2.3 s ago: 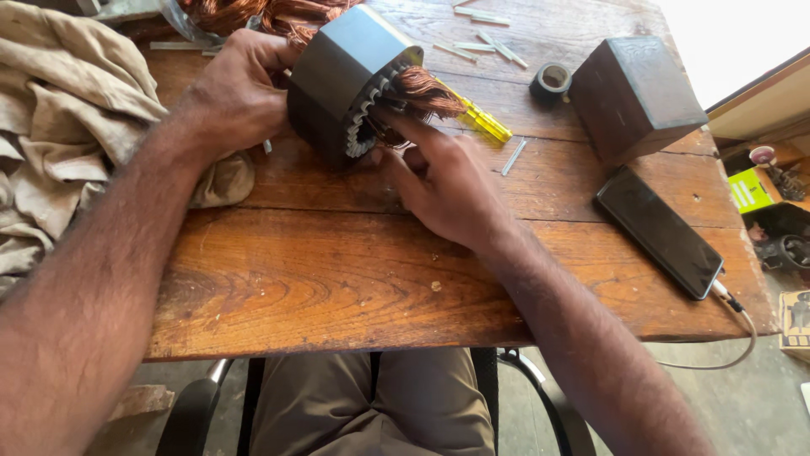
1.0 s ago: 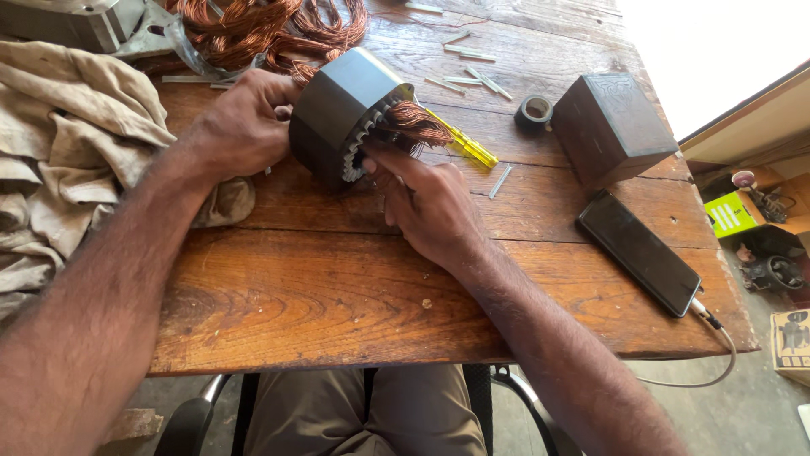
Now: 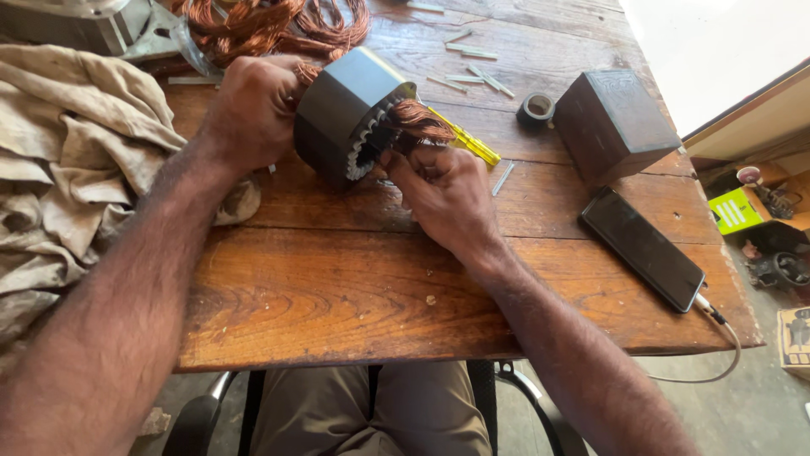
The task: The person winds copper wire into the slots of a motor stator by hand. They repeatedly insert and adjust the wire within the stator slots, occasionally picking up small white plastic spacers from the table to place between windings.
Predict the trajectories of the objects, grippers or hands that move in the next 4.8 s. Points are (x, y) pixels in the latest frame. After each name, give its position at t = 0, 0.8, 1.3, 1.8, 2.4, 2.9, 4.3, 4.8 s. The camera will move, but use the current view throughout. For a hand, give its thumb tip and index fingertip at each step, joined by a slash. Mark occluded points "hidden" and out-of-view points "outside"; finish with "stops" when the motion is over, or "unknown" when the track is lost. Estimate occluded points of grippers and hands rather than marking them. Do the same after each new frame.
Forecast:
left hand: (359, 88)/(329, 109) (337, 83)/(315, 86) (342, 56)/(352, 18) (340, 63)/(352, 37) (330, 110)/(328, 96) (325, 113)/(316, 111) (340, 104)/(330, 93) (325, 117)/(333, 107)
right hand: (389, 154)/(399, 189) (413, 159)/(424, 154) (413, 131)/(426, 84) (419, 121)/(414, 92) (445, 138)/(447, 114) (448, 134)/(447, 119) (371, 169)/(384, 150) (381, 163)/(390, 154)

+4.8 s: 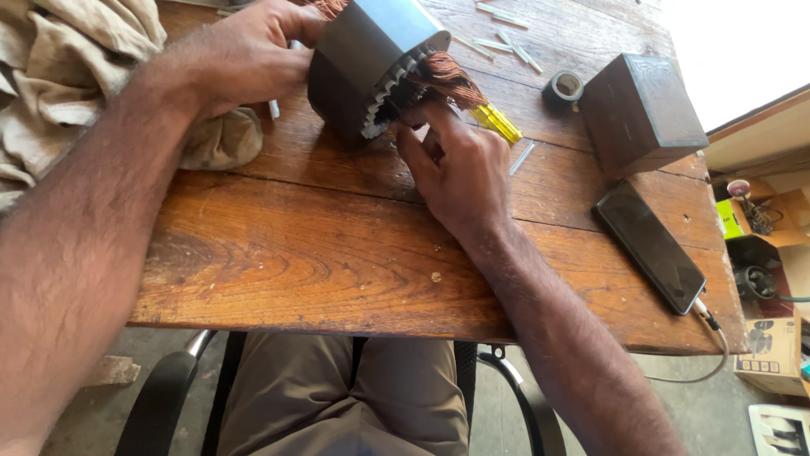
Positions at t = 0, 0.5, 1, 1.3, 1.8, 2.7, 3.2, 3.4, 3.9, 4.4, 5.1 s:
left hand: (340, 65)/(348, 56) (355, 63)/(367, 54) (365, 40)/(369, 59) (352, 24)/(363, 53) (362, 36)/(349, 67) (333, 74)/(346, 63) (305, 15)/(326, 38) (310, 44)/(336, 31) (330, 62)/(349, 47) (341, 20)/(318, 8) (334, 49)/(338, 39)
right hand: (396, 126)/(406, 117) (399, 120)/(407, 111) (392, 121)/(401, 110) (391, 125)/(409, 120) (398, 130)/(421, 129) (381, 104)/(359, 50) (407, 118)/(400, 94) (416, 124)/(415, 114) (400, 126)/(410, 118) (402, 119)/(424, 129) (415, 115)/(438, 126)

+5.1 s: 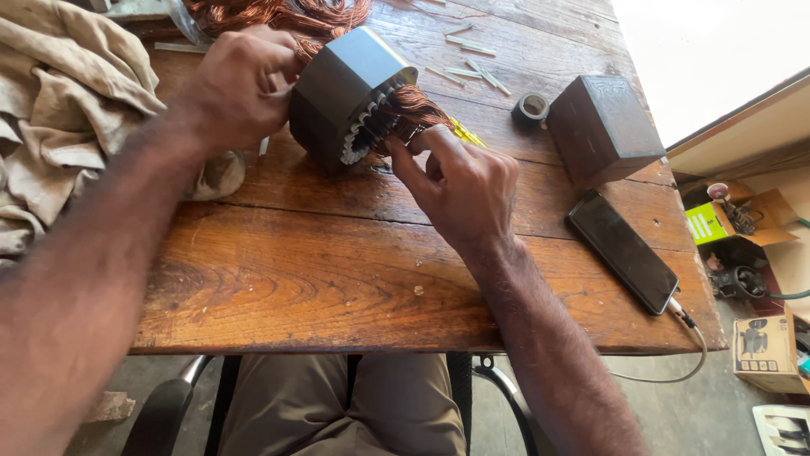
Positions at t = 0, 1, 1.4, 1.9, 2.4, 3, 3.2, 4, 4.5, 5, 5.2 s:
left hand: (315, 85)/(318, 76) (342, 77)/(298, 15) (340, 63)/(341, 21) (322, 51)/(323, 16) (332, 95)/(327, 90) (327, 97)/(321, 93) (329, 105)/(318, 100) (337, 110)/(317, 102) (336, 113)/(316, 105) (333, 94)/(319, 106) (335, 102)/(324, 104)
right hand: (390, 141)/(413, 150) (421, 119)/(441, 118) (419, 109)/(426, 44) (413, 124)/(419, 75) (427, 135)/(429, 134) (384, 177)/(379, 164) (382, 174)/(383, 157) (380, 170)/(381, 148) stops

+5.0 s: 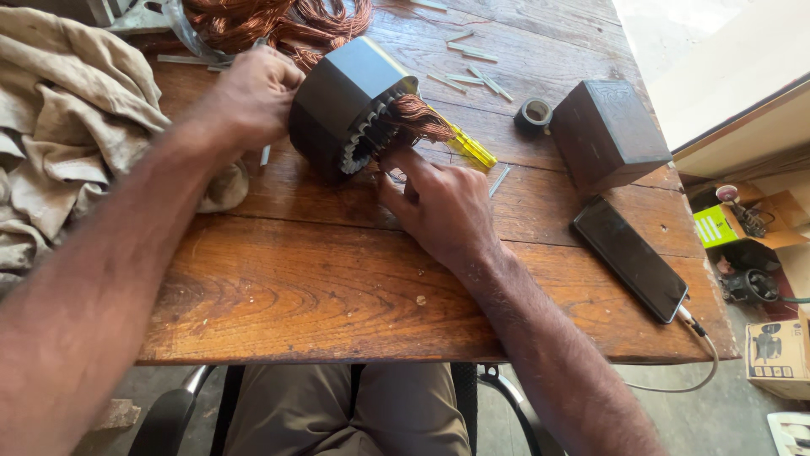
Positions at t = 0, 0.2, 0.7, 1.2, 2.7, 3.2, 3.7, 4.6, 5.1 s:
left hand: (334, 103)/(321, 115) (336, 112)/(326, 113) (332, 116)/(326, 110) (337, 105)/(333, 105) (307, 86)/(299, 114) (327, 105)/(328, 94) (332, 107)/(308, 55) (339, 71)/(350, 33) (330, 54)/(349, 27)
right hand: (382, 178)/(389, 164) (381, 180)/(386, 159) (378, 181)/(380, 155) (377, 184)/(382, 150) (378, 157)/(393, 157) (383, 168)/(404, 167) (404, 159)/(421, 163) (430, 136)/(456, 128) (420, 136)/(429, 108)

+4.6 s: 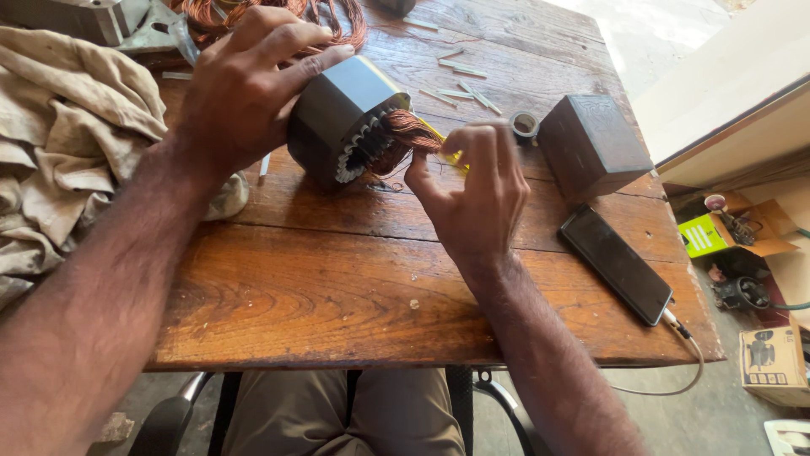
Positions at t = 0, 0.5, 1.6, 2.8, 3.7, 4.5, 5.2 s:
left hand: (334, 87)/(345, 52) (326, 71)/(344, 46) (328, 124)/(318, 115) (326, 125)/(318, 130) (329, 128)/(322, 132) (333, 127)/(324, 113) (328, 123)/(316, 113)
right hand: (421, 148)/(446, 140) (412, 147)/(420, 122) (363, 211)/(368, 202) (358, 204)/(358, 182) stops

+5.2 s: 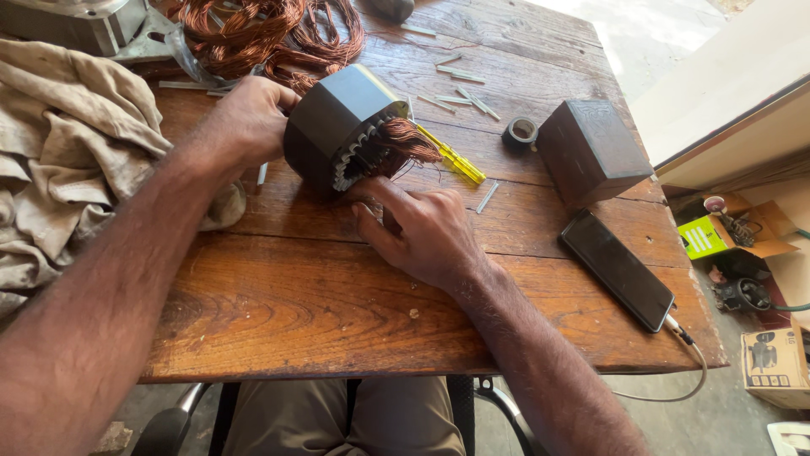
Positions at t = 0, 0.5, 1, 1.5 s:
left hand: (326, 131)/(314, 121) (310, 127)/(312, 111) (324, 132)/(315, 95) (328, 132)/(311, 122)

